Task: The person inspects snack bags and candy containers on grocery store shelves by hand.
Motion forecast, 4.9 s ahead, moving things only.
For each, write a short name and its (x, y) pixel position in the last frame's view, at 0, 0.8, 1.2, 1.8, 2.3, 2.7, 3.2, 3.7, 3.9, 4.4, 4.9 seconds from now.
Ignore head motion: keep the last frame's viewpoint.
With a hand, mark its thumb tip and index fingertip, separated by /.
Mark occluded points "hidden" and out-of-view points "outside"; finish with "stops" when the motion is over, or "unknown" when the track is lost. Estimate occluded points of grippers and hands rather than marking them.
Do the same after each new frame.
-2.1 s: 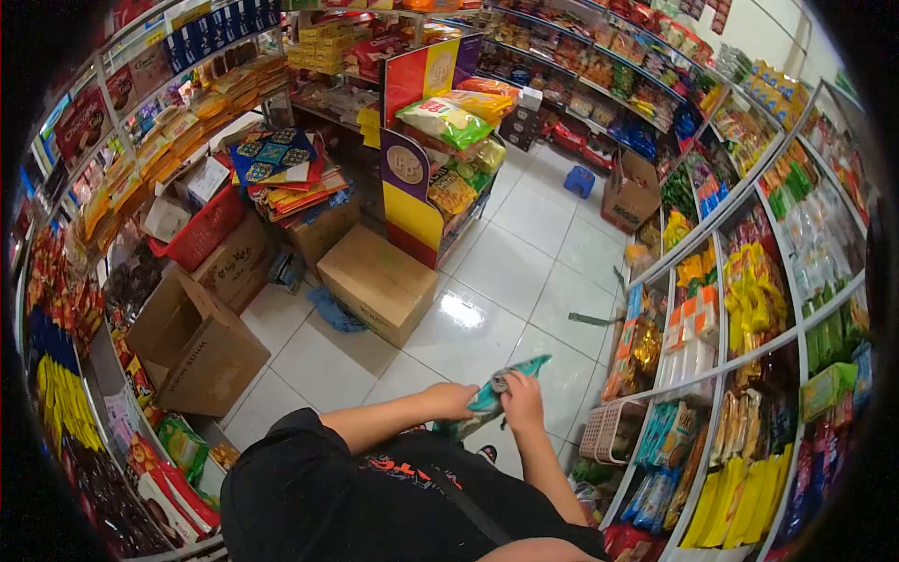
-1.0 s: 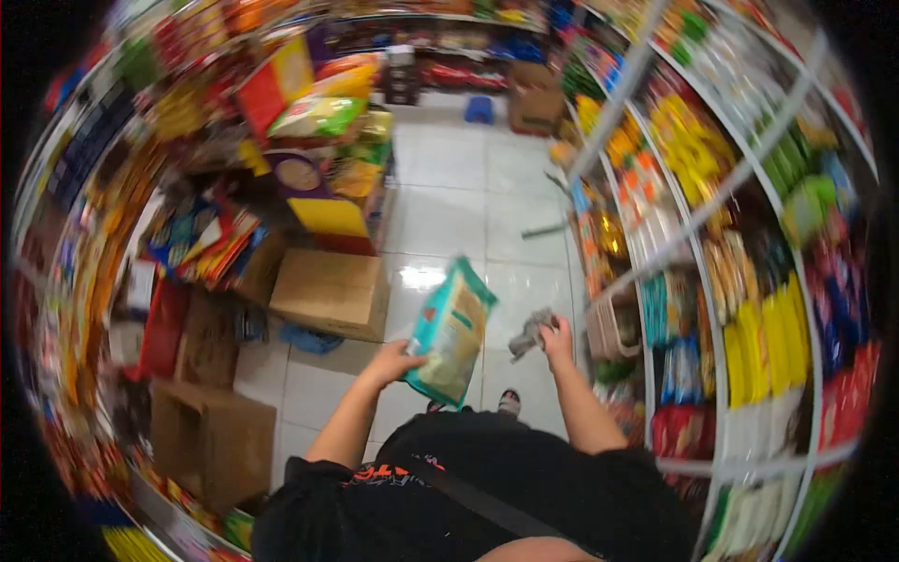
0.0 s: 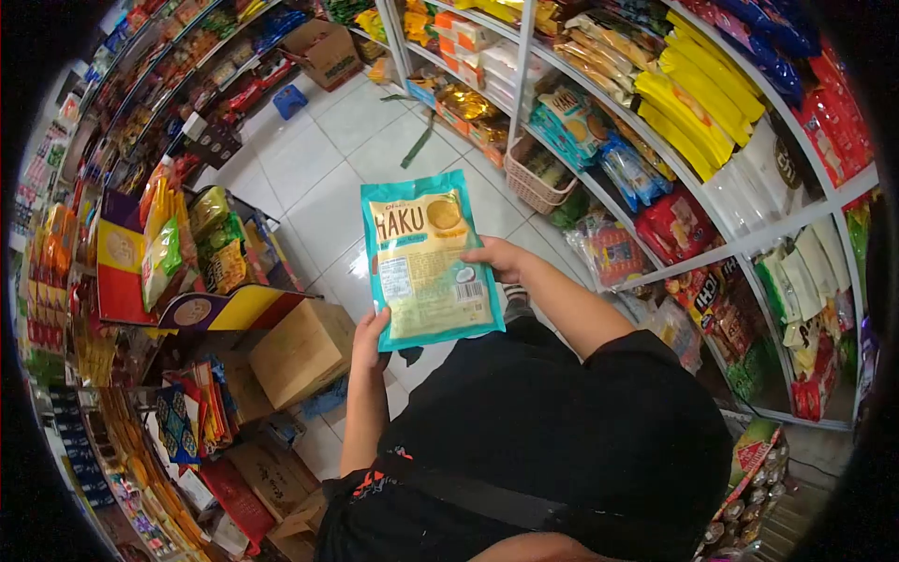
teal Haku snack bag: (428, 260) (565, 104) (561, 101) (572, 109) stops
crumpled grey cloth: hidden (434, 229) (441, 241) (465, 221) (474, 206) (478, 210) (442, 246) (433, 252) (429, 254) (373, 257) (348, 265)
yellow Bánh gạo Cuộn snack bag: hidden hidden hidden hidden hidden (593, 139) (416, 195) (372, 235) (360, 252) (366, 275) (354, 316)
left hand: (381, 309)/(391, 300) (407, 221)/(410, 219) (415, 232)/(417, 232) (440, 204)/(445, 207) (453, 188)/(459, 191) (453, 191)/(462, 197) (382, 235)/(395, 227) (348, 288)/(358, 269) (345, 300)/(355, 281) (364, 314)/(367, 297) (356, 343)/(353, 328)
right hand: (464, 252)/(450, 247) (572, 114)/(568, 118) (571, 101)/(567, 114) (621, 150)/(610, 150) (648, 154)/(641, 151) (596, 148)/(591, 147) (448, 225)/(433, 211) (407, 287)/(393, 266) (434, 254)/(420, 235) (386, 262)/(360, 244) (353, 271)/(335, 261)

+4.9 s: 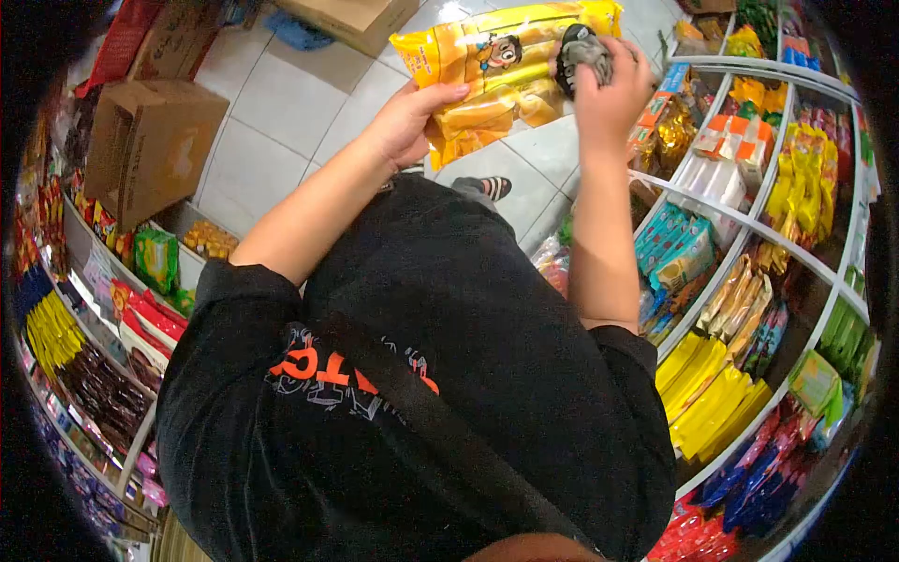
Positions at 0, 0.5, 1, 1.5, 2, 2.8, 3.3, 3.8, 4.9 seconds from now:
crumpled grey cloth: (584, 59) (518, 58) (511, 73) (601, 144) (632, 238) hidden hidden hidden (659, 274)
yellow Bánh gạo Cuộn snack bag: (506, 73) (464, 78) (456, 98) (545, 150) (633, 184) (692, 263) (696, 294) (696, 293) (717, 202)
left hand: (465, 86)/(476, 69) (443, 116)/(437, 67) (428, 124)/(424, 88) (510, 144)/(512, 133) (588, 182)/(599, 182) (650, 249)/(657, 250) (670, 262)/(671, 266) (677, 257)/(672, 254) (656, 225)/(659, 207)
right hand: (573, 65)/(589, 40) (510, 68)/(519, 41) (500, 85)/(510, 60) (591, 152)/(604, 134) (636, 245)/(635, 223) (751, 292)/(750, 262) (759, 292)/(755, 260) (707, 291)/(700, 248) (696, 263)/(691, 233)

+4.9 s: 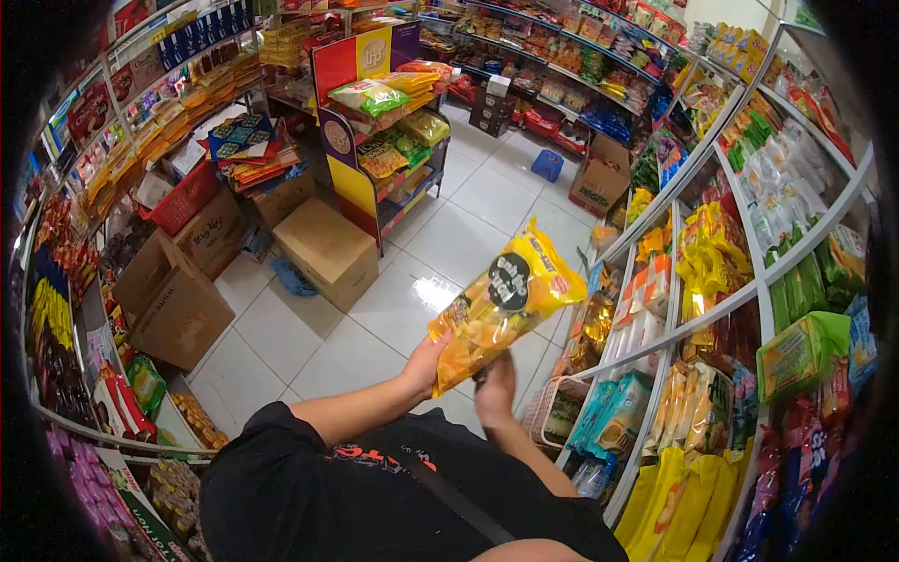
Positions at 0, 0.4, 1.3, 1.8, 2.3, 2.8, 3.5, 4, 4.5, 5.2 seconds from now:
crumpled grey cloth: (480, 374) hidden hidden (470, 359) (474, 387) (463, 395) (480, 402) (481, 411) (482, 507) outside
yellow Bánh gạo Cuộn snack bag: (503, 302) (531, 338) (485, 382) (507, 417) (594, 485) hidden hidden hidden hidden hidden
left hand: (450, 331)/(460, 326) (459, 335)/(483, 340) (440, 347)/(441, 334) (478, 374)/(475, 360) (489, 372)/(486, 377) (475, 379)/(474, 384) (492, 389)/(490, 393) (498, 401)/(499, 410) (521, 423)/(518, 426) (705, 425)/(686, 432)
right hand: (506, 351)/(498, 336) (542, 337)/(533, 311) (540, 397)/(535, 378) (546, 436)/(546, 427) (600, 516)/(595, 513) (598, 511)/(604, 518) (492, 474)/(504, 472) (471, 416)/(497, 394) (481, 502)/(496, 506) outside

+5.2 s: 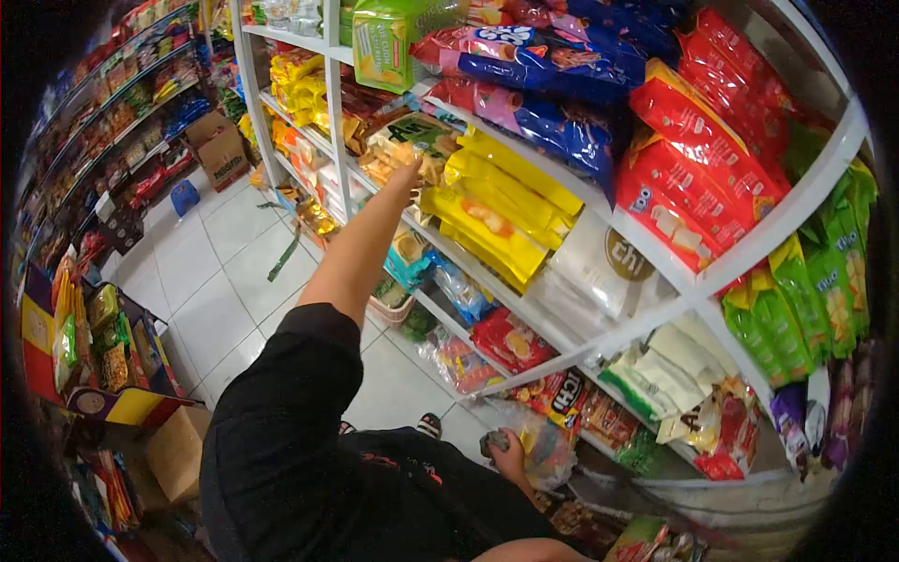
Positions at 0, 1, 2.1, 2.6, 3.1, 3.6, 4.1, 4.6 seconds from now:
crumpled grey cloth: (494, 443) (503, 417) (187, 332) (166, 270) (156, 296) (146, 359) (146, 388) (142, 454)
green and gold An cracker bag: (407, 157) (367, 167) (185, 331) (168, 270) (181, 308) (151, 382) (138, 424) (133, 460)
left hand: (421, 159)/(422, 179) (334, 184)/(342, 178) (186, 367)/(190, 353) (170, 293)/(173, 284) (179, 326)/(180, 320) (163, 395)/(161, 389) (157, 445)/(158, 440) (152, 472)/(150, 470)
right hand: (492, 444)/(500, 430) (497, 423)/(502, 404) (193, 339)/(185, 330) (169, 273)/(161, 266) (157, 300)/(153, 301) (149, 366)/(143, 365) (148, 393)/(146, 393) (142, 454)/(135, 454)

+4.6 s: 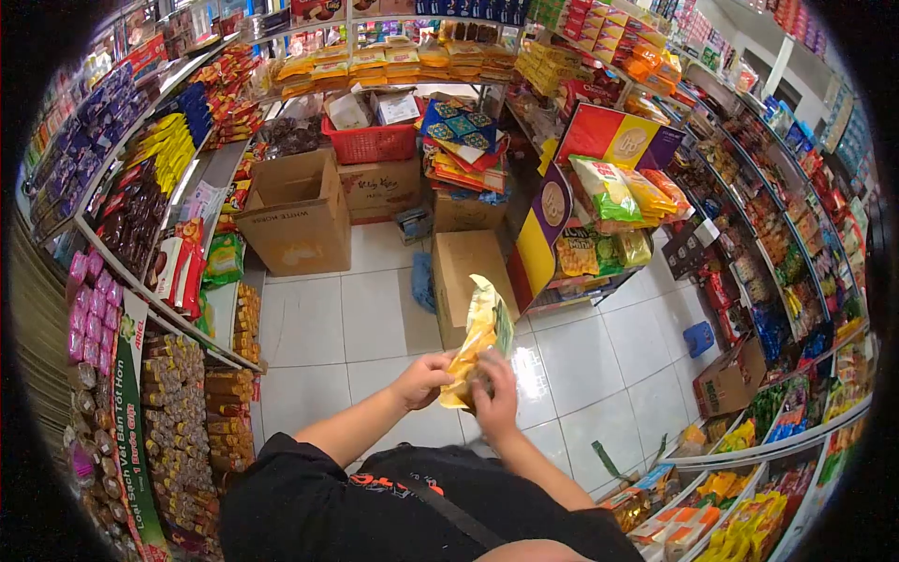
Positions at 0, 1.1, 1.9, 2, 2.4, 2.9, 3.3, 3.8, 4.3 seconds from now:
crumpled grey cloth: (480, 379) hidden (395, 210) (349, 229) (341, 182) (362, 201) (430, 241) (551, 246) (603, 277)
green and gold An cracker bag: (479, 341) (462, 264) (377, 220) (340, 219) (325, 233) (337, 228) (405, 208) (528, 231) (578, 267)
left hand: (455, 381)/(457, 381) (441, 295)/(410, 283) (360, 258)/(373, 258) (334, 256)/(350, 257) (314, 273)/(324, 270) (335, 260)/(354, 265) (398, 244)/(420, 246) (513, 271)/(527, 281) (546, 295)/(546, 309)
right hand: (480, 378)/(484, 363) (500, 247)/(485, 241) (391, 217)/(394, 195) (350, 236)/(348, 212) (335, 199)/(337, 178) (363, 218)/(357, 194) (427, 252)/(426, 230) (548, 254)/(553, 237) (594, 277)/(605, 267)

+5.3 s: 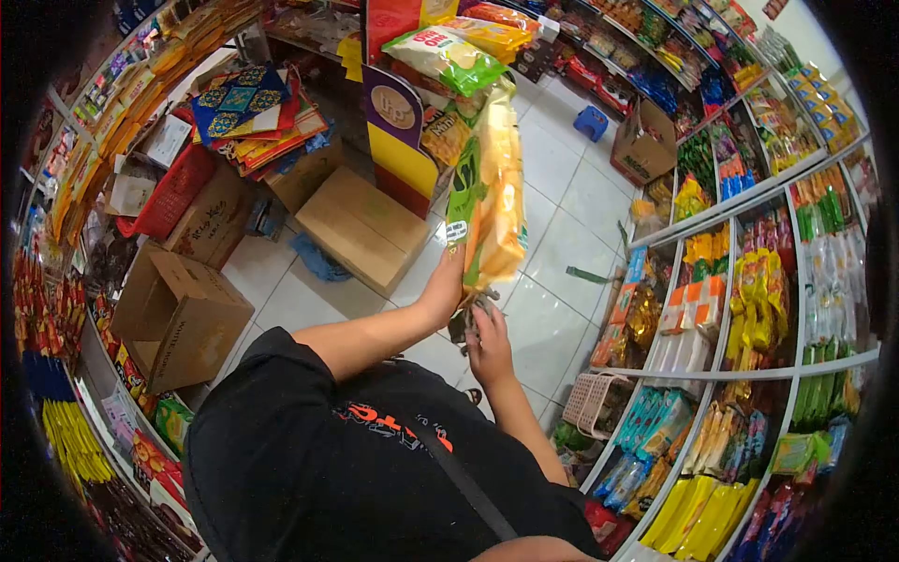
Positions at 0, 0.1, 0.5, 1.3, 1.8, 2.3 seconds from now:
crumpled grey cloth: (468, 318) (488, 340) (580, 428) (624, 458) (673, 346) (670, 332)
green and gold An cracker bag: (487, 190) (516, 217) (638, 352) (669, 402) (704, 425) (736, 438)
left hand: (460, 243)/(476, 242) (481, 262)/(491, 256) (597, 391)/(600, 356) (648, 421)/(643, 434) (679, 338)/(679, 348) (675, 323)/(677, 332)
right hand: (475, 329)/(482, 305) (501, 337)/(512, 313) (609, 404)/(608, 386) (653, 445)/(651, 431) (695, 446)/(693, 441) (742, 459)/(738, 452)

